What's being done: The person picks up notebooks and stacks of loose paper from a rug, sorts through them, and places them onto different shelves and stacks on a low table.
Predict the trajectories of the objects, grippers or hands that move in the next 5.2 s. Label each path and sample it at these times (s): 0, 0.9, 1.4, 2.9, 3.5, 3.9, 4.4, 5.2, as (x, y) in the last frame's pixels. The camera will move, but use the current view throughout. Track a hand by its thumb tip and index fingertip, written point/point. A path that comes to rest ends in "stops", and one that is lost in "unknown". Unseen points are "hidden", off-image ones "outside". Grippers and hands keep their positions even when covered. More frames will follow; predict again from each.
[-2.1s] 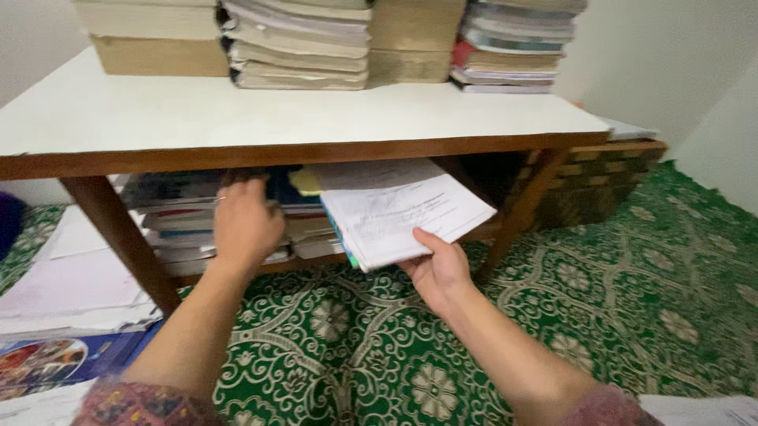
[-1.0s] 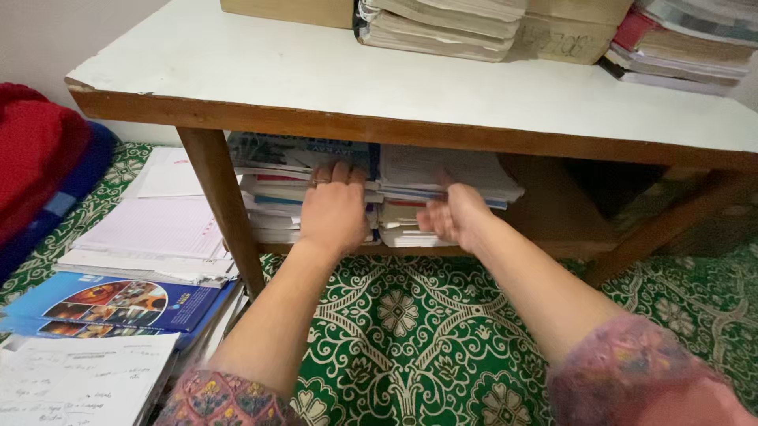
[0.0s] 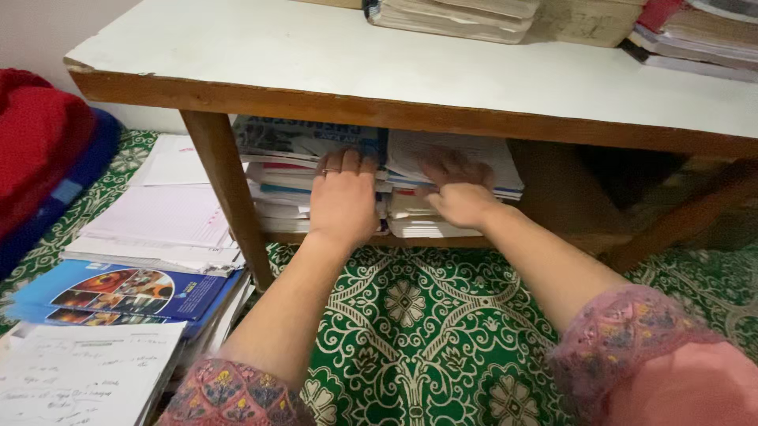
bundle of white-covered notebooks with blue edges: (452, 163) (439, 150) stops
left hand: (366, 203)/(367, 160) (545, 256)/(571, 199) outside outside outside outside outside outside
right hand: (425, 191)/(418, 154) (686, 289)/(732, 239) outside outside outside outside outside outside

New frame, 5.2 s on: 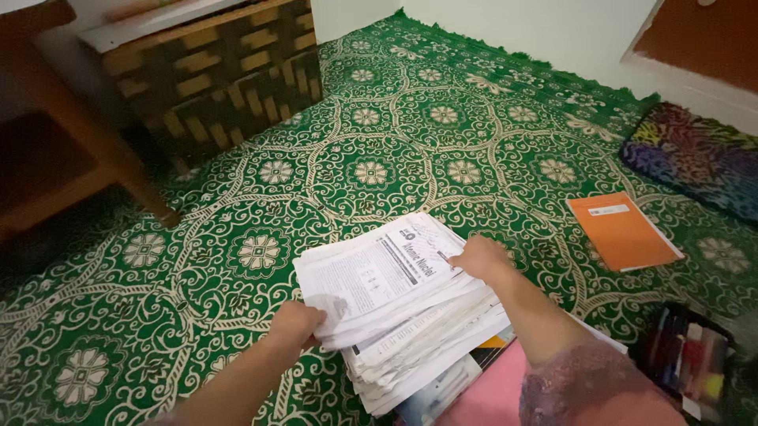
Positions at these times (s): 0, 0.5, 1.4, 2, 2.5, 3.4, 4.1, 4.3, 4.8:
paper stack titled Atomic Nuclei: (377, 272) (371, 261) (284, 206) (71, 198) outside outside outside outside outside
left hand: (325, 315)/(322, 321) (310, 303)/(308, 286) (195, 245)/(196, 220) outside/(15, 216) outside outside outside outside outside
right hand: (450, 263)/(466, 259) (447, 253)/(470, 244) (381, 198)/(371, 200) (199, 192)/(203, 182) (68, 206)/(84, 191) (66, 194)/(75, 195) (83, 197)/(105, 196) (70, 211)/(95, 212) (63, 231)/(70, 198)

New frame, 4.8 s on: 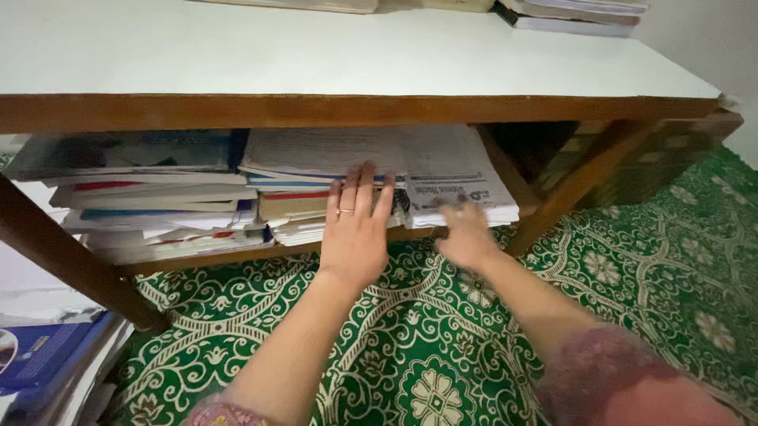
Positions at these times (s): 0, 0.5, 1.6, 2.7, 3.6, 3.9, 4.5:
paper stack titled Atomic Nuclei: (456, 172) (451, 169) (432, 168) stops
left hand: (373, 231)/(387, 172) (378, 223)/(385, 171) (618, 308)/(640, 243) outside outside outside outside
right hand: (438, 236)/(451, 205) (423, 255)/(429, 209) outside outside outside outside outside

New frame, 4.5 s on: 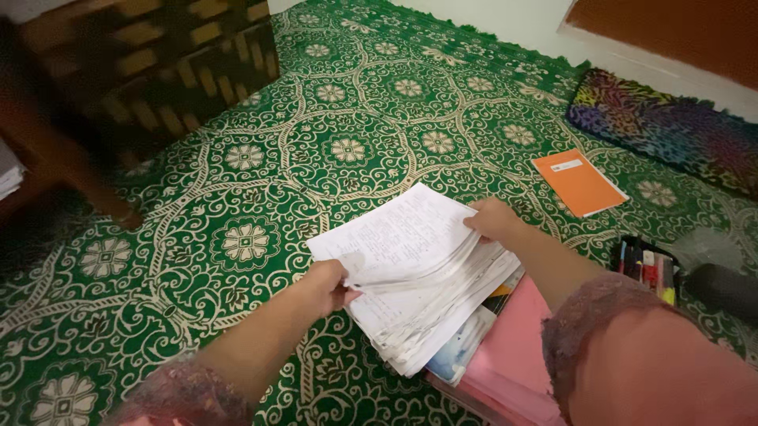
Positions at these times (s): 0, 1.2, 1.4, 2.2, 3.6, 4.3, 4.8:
stack of handwritten notes: (397, 239) (368, 181) (329, 155) (68, 65) (35, 219) outside (13, 170)
left hand: (347, 274)/(352, 268) (264, 210)/(258, 165) (201, 185)/(207, 153) outside outside outside outside
right hand: (466, 221)/(466, 213) (445, 171)/(429, 179) (406, 138)/(387, 139) (112, 91)/(120, 76) (29, 293)/(85, 253) outside/(12, 173) (32, 200)/(51, 194)

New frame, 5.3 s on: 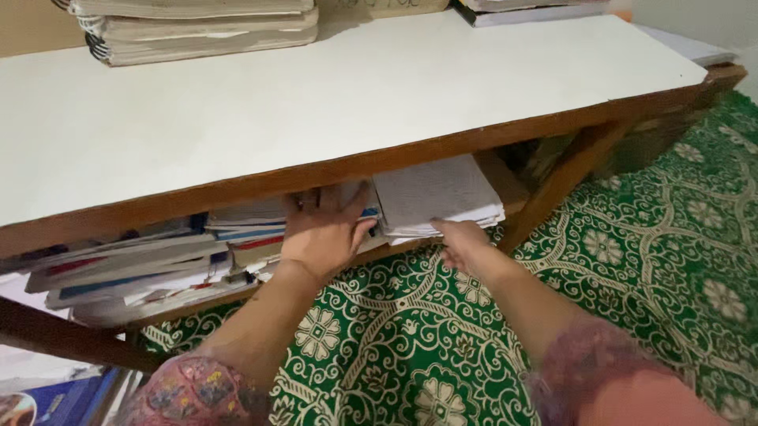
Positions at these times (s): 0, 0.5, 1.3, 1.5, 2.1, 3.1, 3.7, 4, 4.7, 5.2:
stack of handwritten notes: (436, 195) (423, 193) (424, 211) (426, 177) (432, 167) (407, 155) stops
left hand: (372, 226)/(365, 186) (381, 226)/(368, 176) (373, 242)/(357, 198) (374, 223)/(360, 176) (371, 217)/(358, 176) (514, 334)/(513, 266) outside outside outside outside
right hand: (431, 226)/(439, 236) (422, 222)/(446, 214) (400, 253)/(406, 245) (407, 230)/(405, 228) (406, 220)/(387, 202) (603, 313)/(600, 261) outside outside outside outside

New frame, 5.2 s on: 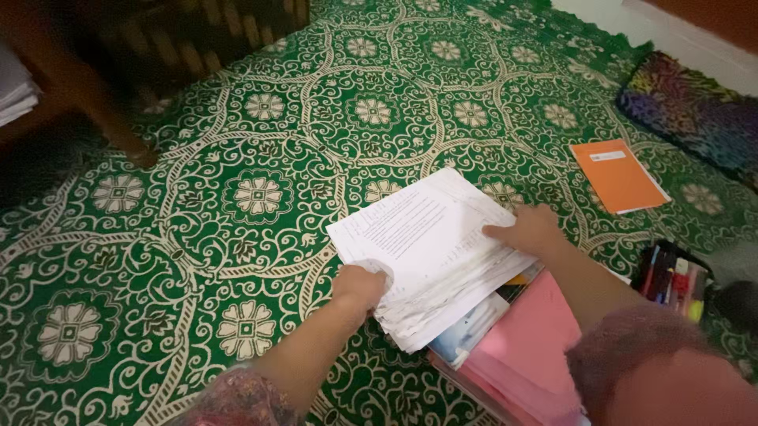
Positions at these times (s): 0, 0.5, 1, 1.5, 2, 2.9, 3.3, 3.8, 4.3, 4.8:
thick stack of loose printed and written sheets: (420, 239) (422, 237) (425, 226) (425, 213) (431, 191) (422, 232) (422, 228) (420, 213) (403, 235) (397, 253)
left hand: (384, 275)/(369, 285) (373, 279)/(361, 284) (379, 267)/(368, 252) (375, 259)/(359, 231) (379, 235)/(364, 210) (372, 277)/(342, 253) (367, 262)/(353, 256) (361, 249)/(368, 245) (337, 288)/(334, 267) (321, 285)/(312, 287)
right hand: (486, 231)/(514, 220) (497, 224)/(518, 219) (502, 222)/(502, 213) (518, 202)/(520, 203) (531, 176)/(525, 192) (482, 225)/(514, 228) (484, 225)/(506, 230) (502, 189)/(505, 189) (470, 218)/(474, 214) (442, 233)/(466, 229)

